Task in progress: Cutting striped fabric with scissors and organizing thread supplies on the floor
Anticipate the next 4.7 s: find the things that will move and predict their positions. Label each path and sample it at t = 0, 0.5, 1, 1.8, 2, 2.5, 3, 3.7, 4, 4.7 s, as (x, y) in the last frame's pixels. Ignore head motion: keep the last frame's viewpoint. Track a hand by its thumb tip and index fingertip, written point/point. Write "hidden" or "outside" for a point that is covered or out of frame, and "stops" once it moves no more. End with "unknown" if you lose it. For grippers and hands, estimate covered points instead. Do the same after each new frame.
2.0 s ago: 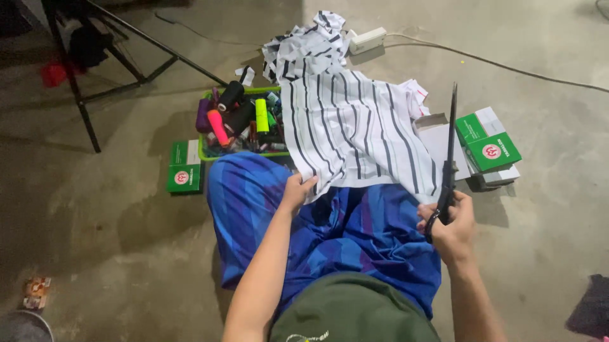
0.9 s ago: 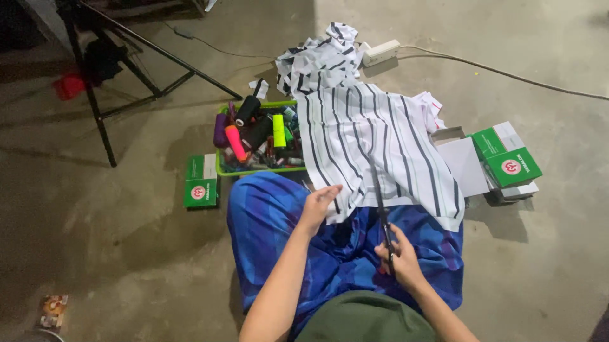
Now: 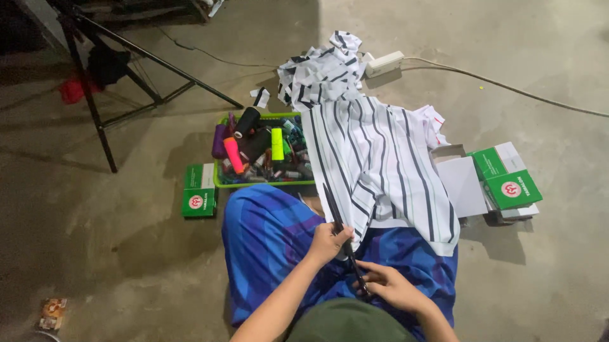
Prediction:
large black scissors: (345, 242) (354, 249) (346, 244) (360, 254) (362, 256) (351, 237) (396, 235) (437, 179) (400, 128) (324, 150)
white fabric panel with black stripes: (379, 166) (377, 167) (380, 171) (379, 173) (380, 173) (378, 181) (379, 176) (378, 163) stops
left hand: (351, 227)/(351, 237) (358, 231)/(360, 239) (352, 229)/(355, 235) (365, 232)/(364, 241) (368, 234)/(365, 236) (362, 221)/(359, 227) (366, 229)/(376, 231) (244, 170)/(245, 166) (215, 175)/(203, 168) (223, 179)/(215, 172)
right hand: (366, 284)/(356, 261) (363, 292)/(353, 274) (353, 291)/(348, 269) (367, 299)/(352, 276) (373, 304)/(354, 273) (348, 282)/(345, 269) (380, 271)/(382, 255) (418, 208)/(444, 214) (365, 165)/(383, 155) (323, 174)/(329, 165)

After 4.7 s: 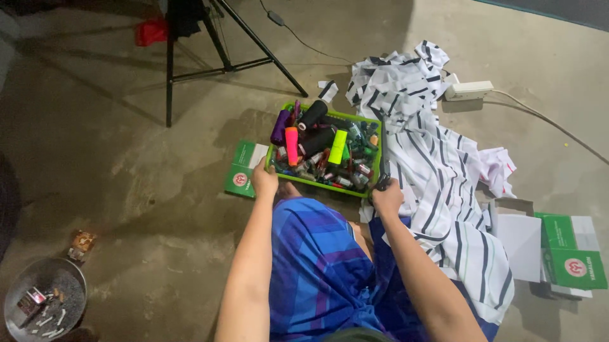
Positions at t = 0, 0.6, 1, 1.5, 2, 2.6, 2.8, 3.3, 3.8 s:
large black scissors: (384, 166) (381, 170) (383, 170) (382, 173) (382, 173) (382, 172) (382, 171) (458, 220) (518, 278)
left hand: (272, 166)/(266, 156) (269, 171)/(262, 162) (261, 172)/(256, 165) (239, 186)/(232, 173) (249, 189)/(239, 172) (265, 196)/(238, 172) (263, 196)/(237, 173) (251, 177)/(230, 166) (400, 239)/(405, 238)
right hand: (376, 191)/(385, 183) (374, 196)/(382, 188) (369, 194)/(381, 192) (369, 196)/(380, 192) (368, 195)/(380, 192) (366, 194)/(380, 193) (367, 194)/(381, 193) (426, 245)/(444, 238) (474, 306)/(489, 304)

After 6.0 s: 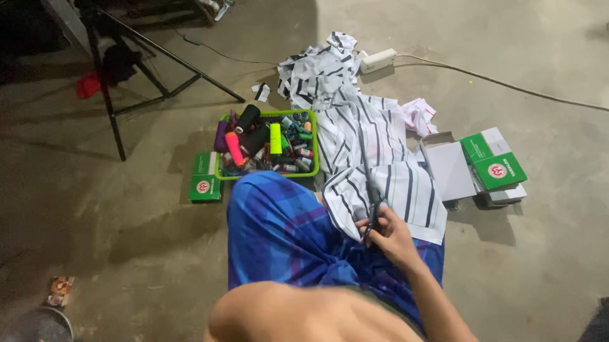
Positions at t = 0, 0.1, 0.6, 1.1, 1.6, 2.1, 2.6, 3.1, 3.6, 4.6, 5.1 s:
large black scissors: (371, 190) (389, 188) (435, 184) (446, 186) (440, 183) (432, 181) (437, 183) (457, 196) (563, 182) (578, 250) hidden
white fabric panel with black stripes: (376, 169) (376, 169) (371, 164) (372, 165) (370, 165) (365, 165) (366, 167) (376, 172) (383, 180) (395, 187) (414, 163)
left hand: outside/(507, 316) (369, 285)/(402, 248) (343, 213)/(332, 206) (343, 224)/(331, 203) (331, 216)/(319, 190) (326, 214)/(335, 205) (325, 217)/(334, 207) (328, 224)/(341, 216) (305, 215)/(314, 202) (317, 219)/(326, 216) (294, 138)/(314, 125)
right hand: (365, 232)/(369, 211) (382, 230)/(389, 209) (422, 223)/(443, 209) (427, 223)/(449, 209) (424, 223)/(445, 207) (419, 222)/(439, 206) (422, 222)/(441, 207) (445, 228)/(457, 205) (518, 225)/(537, 199) (551, 242)/(574, 218) unknown

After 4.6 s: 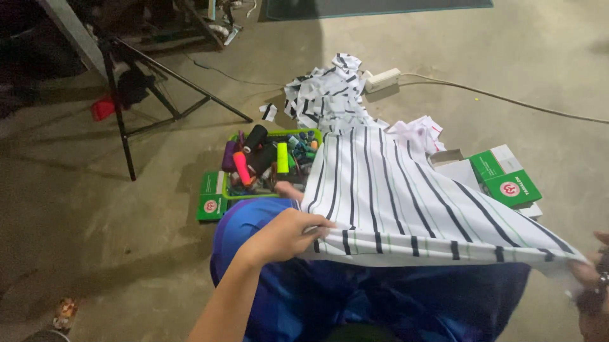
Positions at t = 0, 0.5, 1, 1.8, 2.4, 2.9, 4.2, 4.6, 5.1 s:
large black scissors: (603, 268) hidden hidden (575, 189) (583, 200) (565, 191) (485, 164) (461, 187) (436, 204)
white fabric panel with black stripes: (404, 199) (422, 176) (406, 183) (394, 202) (381, 192) (375, 210) (346, 169) (340, 191) (342, 197)
left hand: (327, 232)/(336, 229) (305, 150)/(324, 137) (302, 187)/(318, 183) (286, 210)/(303, 205) (270, 200)/(287, 190) (259, 255)/(280, 256) (247, 203)/(259, 196) (252, 236)/(258, 215) (277, 245)/(278, 237)

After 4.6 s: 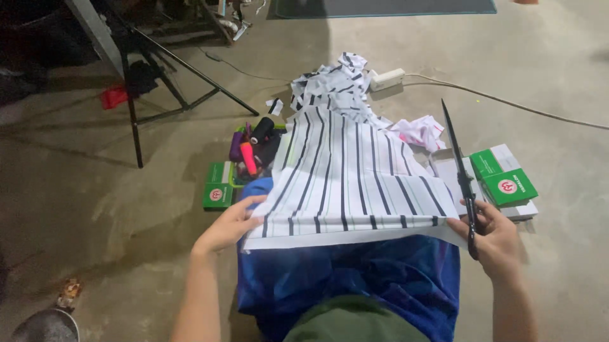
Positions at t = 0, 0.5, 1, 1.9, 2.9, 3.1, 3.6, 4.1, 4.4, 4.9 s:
large black scissors: (463, 181) (438, 198) (497, 139) (486, 178) (453, 205) (451, 175) (593, 93) (490, 171) (422, 215) (366, 241)
white fabric panel with black stripes: (347, 181) (348, 189) (353, 168) (355, 181) (359, 189) (358, 177) (400, 87) (375, 155) (365, 158) (367, 162)
left hand: (262, 219)/(268, 201) (284, 232)/(285, 225) (284, 190)/(288, 172) (293, 208)/(300, 201) (307, 261)/(321, 251) (297, 212)/(313, 208) (271, 71)/(277, 32) (319, 212)/(329, 204) (328, 220)/(334, 209) (323, 214)/(330, 200)
right hand: (451, 221)/(460, 201) (430, 230)/(440, 221) (464, 182)/(481, 168) (470, 208)/(483, 199) (448, 237)/(460, 223) (446, 203)/(457, 193) outside/(592, 63) (476, 203)/(501, 194) (417, 245)/(411, 230) (376, 266)/(361, 257)

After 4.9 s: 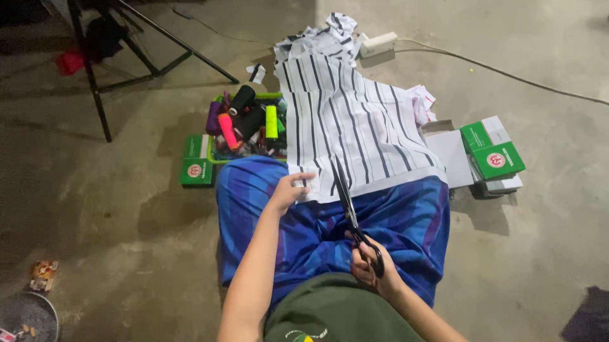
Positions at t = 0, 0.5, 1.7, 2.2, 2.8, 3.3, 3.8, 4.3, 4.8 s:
white fabric panel with black stripes: (354, 135) (353, 131) (355, 122) stops
left hand: (308, 191)/(315, 176) (314, 192)/(316, 175) (316, 148)/(315, 124) (321, 164)/(317, 131) (331, 171)/(327, 134) (329, 165)/(330, 137) (334, 175)/(330, 137) (335, 180)/(330, 140) (330, 166)/(329, 142)
right hand: (361, 245)/(346, 235) (357, 246)/(343, 239) (364, 260)/(348, 238) (353, 257)/(341, 237) (350, 258)/(344, 236) stops

